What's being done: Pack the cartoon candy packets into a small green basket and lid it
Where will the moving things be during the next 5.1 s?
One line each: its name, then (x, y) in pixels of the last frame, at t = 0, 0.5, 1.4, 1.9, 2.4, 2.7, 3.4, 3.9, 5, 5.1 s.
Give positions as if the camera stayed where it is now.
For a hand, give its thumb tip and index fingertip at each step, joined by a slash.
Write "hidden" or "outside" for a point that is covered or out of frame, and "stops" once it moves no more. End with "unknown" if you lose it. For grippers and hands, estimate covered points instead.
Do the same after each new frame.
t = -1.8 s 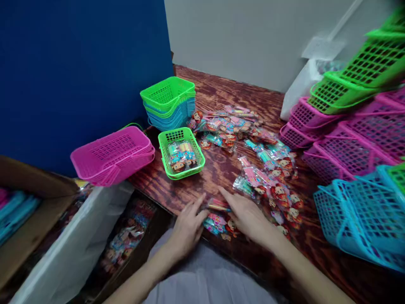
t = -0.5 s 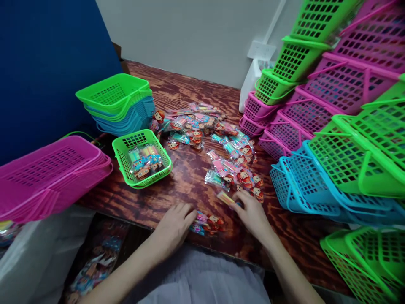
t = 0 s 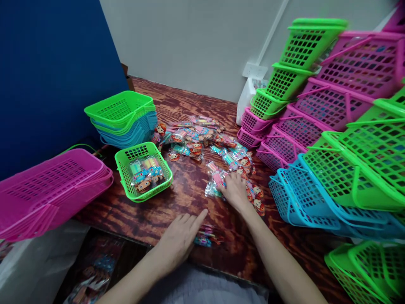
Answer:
pink cartoon candy packet: hidden hidden (211, 167) (229, 173) (216, 183) (208, 205) (204, 212) (200, 216) hidden hidden
left hand: (190, 235)/(205, 216) (191, 233)/(208, 220) (191, 236)/(202, 226) (191, 236)/(202, 225) (187, 237)/(202, 223) (184, 235)/(196, 219) (180, 238)/(195, 219) (180, 236)/(196, 222) (183, 230)/(198, 216) (183, 229)/(197, 213)
right hand: (221, 184)/(227, 179) (212, 210)/(215, 218) (211, 175)/(210, 166) (227, 175)/(227, 169) (216, 184)/(216, 183) (213, 213)/(209, 199) (220, 216)/(210, 209) (213, 220)/(203, 215) (229, 193)/(227, 189) (229, 187)/(227, 190)

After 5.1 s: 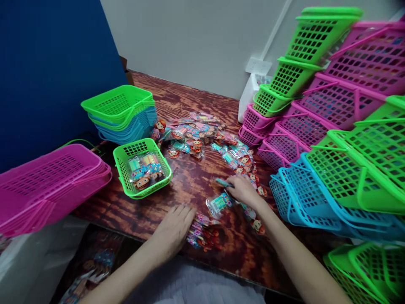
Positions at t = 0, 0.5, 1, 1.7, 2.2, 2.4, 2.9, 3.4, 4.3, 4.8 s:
blue and pink cartoon candy packet: (225, 183) (197, 202) (195, 208) hidden hidden hidden hidden hidden hidden hidden
pink cartoon candy packet: hidden hidden hidden hidden (251, 180) (242, 186) (212, 208) hidden hidden hidden
left hand: (182, 228)/(196, 212) (187, 229)/(198, 217) (186, 232)/(198, 215) (183, 232)/(199, 212) (183, 233)/(199, 213) (185, 232)/(199, 214) (183, 235)/(198, 216) (184, 232)/(199, 211) (185, 236)/(201, 217) (184, 238)/(209, 216)
right hand: (229, 186)/(227, 188) (205, 203)/(196, 198) (211, 211)/(201, 202) (251, 197)/(237, 185) (250, 184)/(247, 181) (239, 190)/(236, 182) (211, 207)/(206, 211) (226, 198)/(217, 191) (222, 218)/(214, 223) (222, 201)/(221, 200)

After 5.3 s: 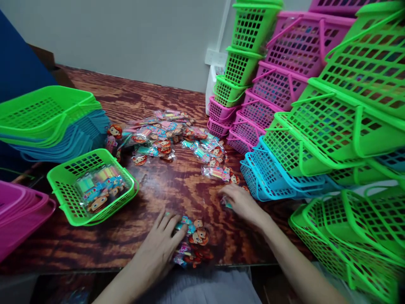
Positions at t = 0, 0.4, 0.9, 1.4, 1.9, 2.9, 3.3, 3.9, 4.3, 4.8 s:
bunch of pink and blue cartoon candy packets: (190, 241) (190, 241) (191, 242) (189, 247) (185, 236) (78, 191) (86, 188) (76, 189) (70, 190) (94, 188)
pink cartoon candy packet: (230, 194) (234, 189) (228, 205) hidden hidden hidden hidden hidden hidden hidden
blue cartoon candy packet: (241, 209) (241, 209) (232, 213) hidden hidden hidden hidden hidden hidden hidden
left hand: (173, 251)/(188, 227) (166, 248)/(189, 218) (170, 251)/(188, 223) (175, 255)/(184, 229) (178, 244)/(185, 214) (79, 175)/(93, 173) unknown
right hand: (226, 199)/(217, 197) (238, 195)/(238, 195) (233, 213)/(236, 209) (184, 219)/(174, 217) (188, 200)/(186, 201) (87, 174)/(97, 175) (111, 180)/(113, 184) (86, 197)/(72, 183) (84, 205)/(77, 191) (105, 183)/(105, 172)

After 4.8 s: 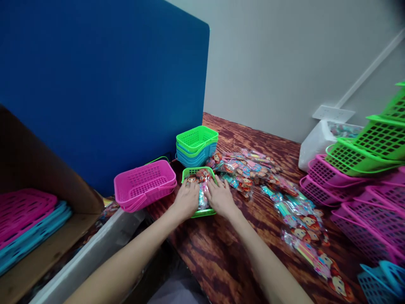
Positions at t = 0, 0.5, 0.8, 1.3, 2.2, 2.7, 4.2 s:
bunch of green and blue cartoon candy packets: hidden hidden hidden hidden hidden (270, 227) (257, 263)
left hand: (197, 195)/(198, 192) (212, 188)/(213, 179) (212, 190)/(214, 181) (211, 190)/(214, 181) (261, 229)/(265, 213) (255, 230)/(259, 212) (244, 260)/(247, 253)
right hand: (206, 191)/(207, 182) (216, 201)/(213, 194) (203, 207)/(208, 198) (209, 221)/(210, 205) (277, 216)/(280, 205) (291, 245)/(281, 235) (282, 243)/(287, 233)

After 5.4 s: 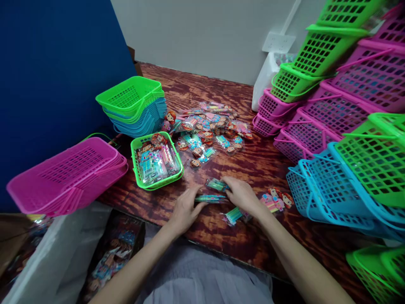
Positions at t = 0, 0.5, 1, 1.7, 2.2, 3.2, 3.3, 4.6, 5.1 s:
pink and yellow cartoon candy packet: (274, 202) (274, 202) (274, 202) (274, 202) (274, 202) (274, 202) (274, 202) (245, 218) (246, 195)
green cartoon candy packet: (235, 215) (235, 215) (235, 215) (235, 215) (235, 215) (235, 215) (235, 215) (234, 216) (243, 190)
left hand: (205, 202)/(204, 187) (203, 202)/(203, 181) (198, 200)/(200, 181) (197, 201)/(202, 183) (196, 202)/(202, 183) (197, 204)/(201, 182) (197, 204)/(201, 182) (189, 201)/(196, 194) (192, 203)/(200, 200)
right hand: (229, 189)/(224, 188) (226, 192)/(214, 187) (223, 193)/(214, 188) (219, 189)/(214, 186) (221, 193)/(214, 185) (221, 194)/(213, 187) (221, 195)/(212, 187) (250, 217)/(238, 211) (252, 199)/(249, 196)

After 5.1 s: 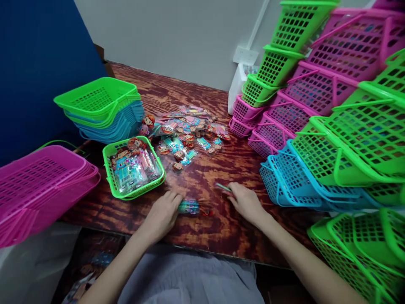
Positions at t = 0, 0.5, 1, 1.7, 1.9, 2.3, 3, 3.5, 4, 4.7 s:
bunch of green and blue cartoon candy packets: (193, 207) (220, 204) (221, 206) (219, 211) (220, 209) (221, 209) (213, 204) (210, 192) (210, 202) (210, 218)
teal cartoon candy packet: (205, 145) (205, 145) (205, 145) (205, 145) (205, 145) (205, 145) (209, 171) hidden hidden hidden
pink cartoon candy packet: hidden hidden hidden hidden hidden (220, 128) (220, 128) (217, 126) (200, 148) (200, 180)
left hand: (176, 207)/(185, 203) (206, 200)/(211, 200) (206, 199)/(214, 198) (197, 207)/(215, 199) (199, 204)/(216, 195) (208, 199)/(213, 197) (203, 197)/(203, 193) (196, 195)/(206, 188) unknown
right hand: (233, 195)/(230, 192) (236, 197)/(234, 192) (232, 195)/(230, 188) (223, 201)/(223, 195) (221, 202)/(222, 196) (218, 184)/(220, 190) (215, 176)/(208, 171) (208, 136)/(211, 126) (214, 154)/(209, 146) (208, 180)/(200, 172)

